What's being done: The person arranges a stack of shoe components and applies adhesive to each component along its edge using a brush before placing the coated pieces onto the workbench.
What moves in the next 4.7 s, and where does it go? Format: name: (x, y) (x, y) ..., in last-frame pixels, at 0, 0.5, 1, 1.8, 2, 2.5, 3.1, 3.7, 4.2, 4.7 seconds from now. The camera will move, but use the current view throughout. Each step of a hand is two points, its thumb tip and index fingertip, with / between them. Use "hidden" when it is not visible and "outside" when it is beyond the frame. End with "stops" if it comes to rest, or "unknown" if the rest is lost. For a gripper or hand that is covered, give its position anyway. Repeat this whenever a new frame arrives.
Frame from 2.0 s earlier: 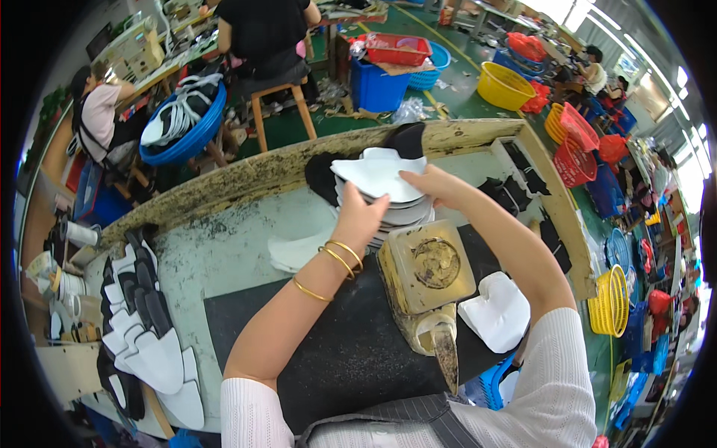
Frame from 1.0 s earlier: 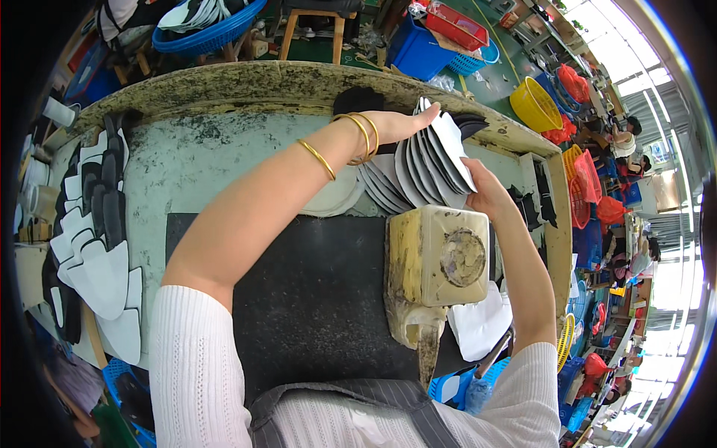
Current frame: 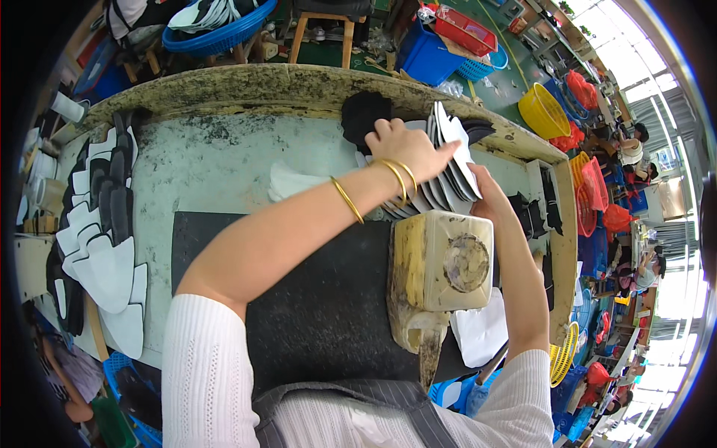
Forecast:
glue brush: (429, 358) (429, 358) (429, 358) (429, 358) (427, 335) (442, 336) (458, 340) (303, 321) (298, 300) (271, 269)
stack of white and black shoe uppers: (450, 159) (487, 142) (273, 278) (251, 349) (264, 348) (259, 338) (255, 351) (256, 345) stops
left hand: (462, 150)/(409, 142) (487, 146)/(471, 109) (250, 302)/(210, 219) (240, 330)/(241, 308) (252, 329)/(252, 292) (252, 384)/(284, 362) (264, 395)/(279, 366) (271, 399)/(285, 371) (271, 396)/(286, 369) (281, 404)/(286, 371)
right hand: (466, 163)/(450, 165) (514, 158)/(505, 155) (324, 282)/(326, 239) (432, 383)/(432, 374) (431, 369)/(414, 347) (438, 342)/(443, 335) (482, 320)/(476, 319) (286, 326)/(298, 327) (285, 309)/(289, 305) (258, 261)/(268, 260)

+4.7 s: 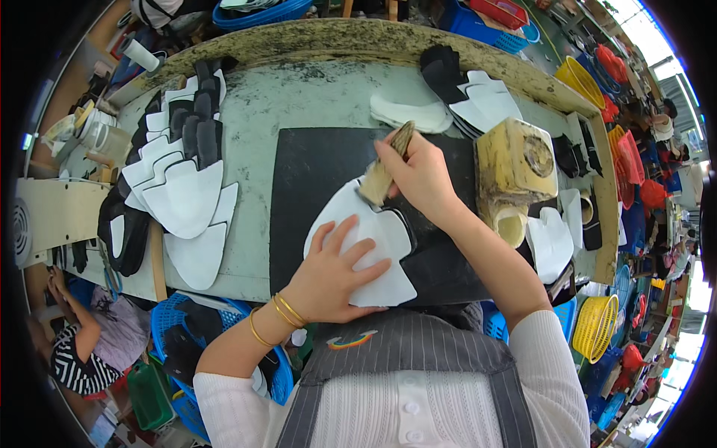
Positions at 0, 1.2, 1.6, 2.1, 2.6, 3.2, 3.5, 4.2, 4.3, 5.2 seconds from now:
glue brush: (384, 166) (445, 237) (528, 240) (532, 220) (497, 241) (412, 194) (423, 226) (441, 221) (451, 247) (555, 252)
stack of white and black shoe uppers: (361, 241) (365, 243) (381, 251) (377, 240) (364, 248) (360, 247) (360, 245) (359, 245) (361, 244) (373, 254)
white shoe upper with black tab: (358, 243) (359, 243) (357, 234) (294, 88) stops
white shoe upper with black tab: hidden hidden hidden (359, 235) (357, 250) (358, 247) (358, 246) (356, 247) (359, 246) (337, 163)
left hand: (377, 309)/(390, 266) (354, 301)/(383, 286) (323, 264)/(366, 254) (354, 282)/(376, 233) (352, 311)/(381, 275) (356, 310)/(384, 274) (360, 305)/(379, 271) (353, 306)/(381, 281) (347, 304)/(381, 286) (303, 202)/(345, 176)
right hand: (382, 149)/(386, 154) (426, 250)/(442, 245) (513, 235)/(522, 237) (530, 210)/(528, 214) (500, 221)/(496, 223) (404, 191)/(409, 195) (411, 221)/(414, 224) (426, 206)/(431, 210) (436, 242)/(437, 243) (556, 238)/(554, 242)

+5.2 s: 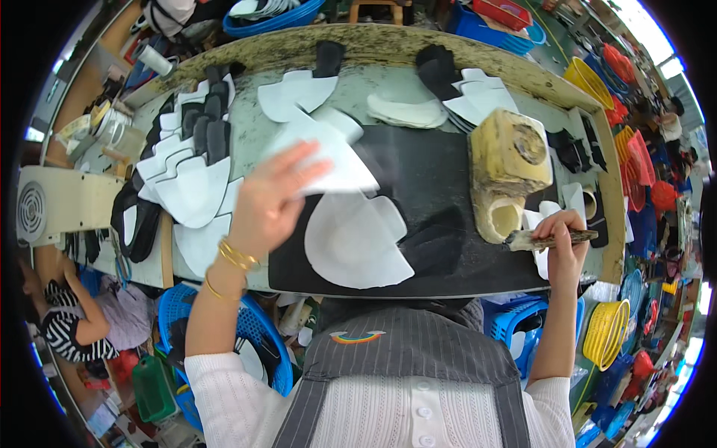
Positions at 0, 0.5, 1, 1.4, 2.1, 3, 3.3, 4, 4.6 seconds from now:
glue brush: (549, 237) (515, 206) (412, 192) (398, 184) (361, 148) (396, 234) (546, 224) (524, 209) (392, 180)
stack of white and black shoe uppers: (356, 240) (366, 228) (353, 235) (350, 235) (355, 238) (352, 232) (356, 245) (351, 234) (352, 238)
white shoe upper with black tab: (323, 155) (268, 112) stops
white shoe upper with black tab: (356, 240) (364, 230) (351, 237) (348, 237) (352, 240) (350, 234) (318, 171) (258, 137) (258, 137)
left hand: (290, 190)/(327, 164) (341, 273)/(359, 218) (338, 298)/(369, 259) (342, 299)/(372, 261) (349, 298)/(377, 263) (347, 291)/(369, 267) (282, 208)/(320, 182) (340, 292)/(364, 251) (347, 301)/(374, 260)
right hand: (548, 222)/(547, 227) (508, 198)/(509, 201) (406, 184)/(407, 187) (378, 177)/(387, 180) (349, 140)/(360, 144) (395, 247)/(407, 232) (547, 207)/(549, 214) (518, 200)/(516, 199) (378, 173)/(388, 177)

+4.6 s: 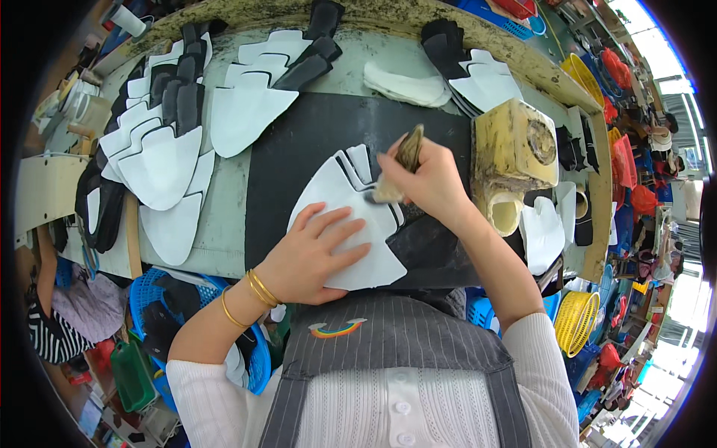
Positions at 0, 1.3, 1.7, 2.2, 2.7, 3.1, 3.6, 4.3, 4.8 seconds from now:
glue brush: (399, 166) (413, 224) (434, 213) (541, 223) (517, 226) (406, 179) (414, 196) (429, 205) (410, 233)
white shoe upper with black tab: (345, 227) (347, 226) (348, 222) (243, 143) (232, 113) stops
left hand: (338, 291)/(370, 250) (336, 280)/(365, 260) (336, 274)/(368, 260) (263, 179)/(274, 144) (328, 286)/(367, 246) (340, 290)/(371, 249) (343, 285)/(369, 249) (338, 282)/(369, 254) (337, 280)/(365, 257)
right hand: (385, 156)/(393, 161) (403, 231)/(404, 226) (422, 220)/(441, 216) (540, 219)/(543, 218) (511, 207)/(509, 213) (385, 170)/(392, 173) (393, 181)/(402, 186) (406, 202)/(410, 205) (396, 244)/(414, 234)

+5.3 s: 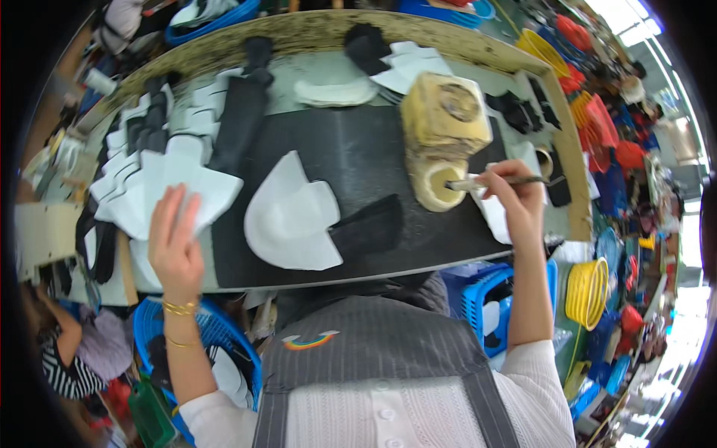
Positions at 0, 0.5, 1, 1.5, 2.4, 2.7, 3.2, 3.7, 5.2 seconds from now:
glue brush: (493, 183) (467, 187) (330, 174) (320, 153) (348, 224) (342, 222) (497, 184) (455, 192) (314, 168)
white shoe upper with black tab: (188, 188) (185, 166) stops
white shoe upper with black tab: (291, 218) (295, 224) (290, 226) (290, 226) (288, 224) (284, 225) (174, 207) (182, 200) (182, 200)
left hand: (189, 230)/(199, 196) (298, 283)/(312, 243) (309, 288)/(320, 247) (312, 282)/(319, 245) (311, 282)/(321, 257) (307, 279)/(319, 257) (193, 251)/(195, 213) (305, 284)/(317, 247) (315, 283)/(324, 251)
right hand: (488, 174)/(488, 174) (456, 170)/(454, 175) (317, 165)/(326, 169) (307, 139)/(317, 147) (339, 229)/(344, 228) (342, 235)/(350, 221) (493, 175)/(495, 176) (444, 172)/(442, 177) (299, 155)/(311, 160)

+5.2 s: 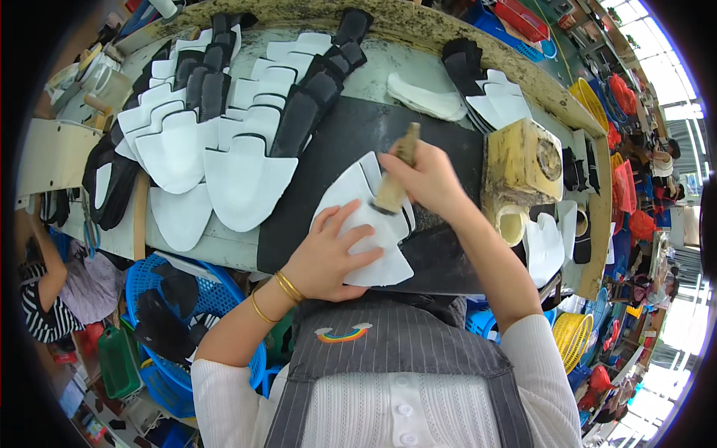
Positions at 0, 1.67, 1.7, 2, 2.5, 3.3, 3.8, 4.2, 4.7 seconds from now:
glue brush: (397, 170) (524, 214) (527, 215) (512, 233) (417, 191) (389, 144) (431, 241) (408, 232) (525, 231)
white shoe upper with black tab: (360, 226) (235, 197) stops
white shoe upper with black tab: hidden (359, 204) (358, 204) (357, 225) (358, 228) (361, 233) (358, 225) (357, 226) (357, 242)
left hand: (359, 283)/(380, 255) (344, 262)/(375, 232) (343, 260)/(374, 234) (351, 278)/(377, 256) (355, 287)/(384, 258) (359, 287)/(387, 261) (352, 282)/(379, 267) stops
right hand: (387, 153)/(394, 160) (522, 207)/(519, 214) (524, 205)/(521, 213) (509, 213)/(503, 216) (402, 182)/(409, 189) (377, 129)/(384, 143) (418, 236)/(421, 238) (395, 241)/(408, 235) (527, 207)/(528, 216)

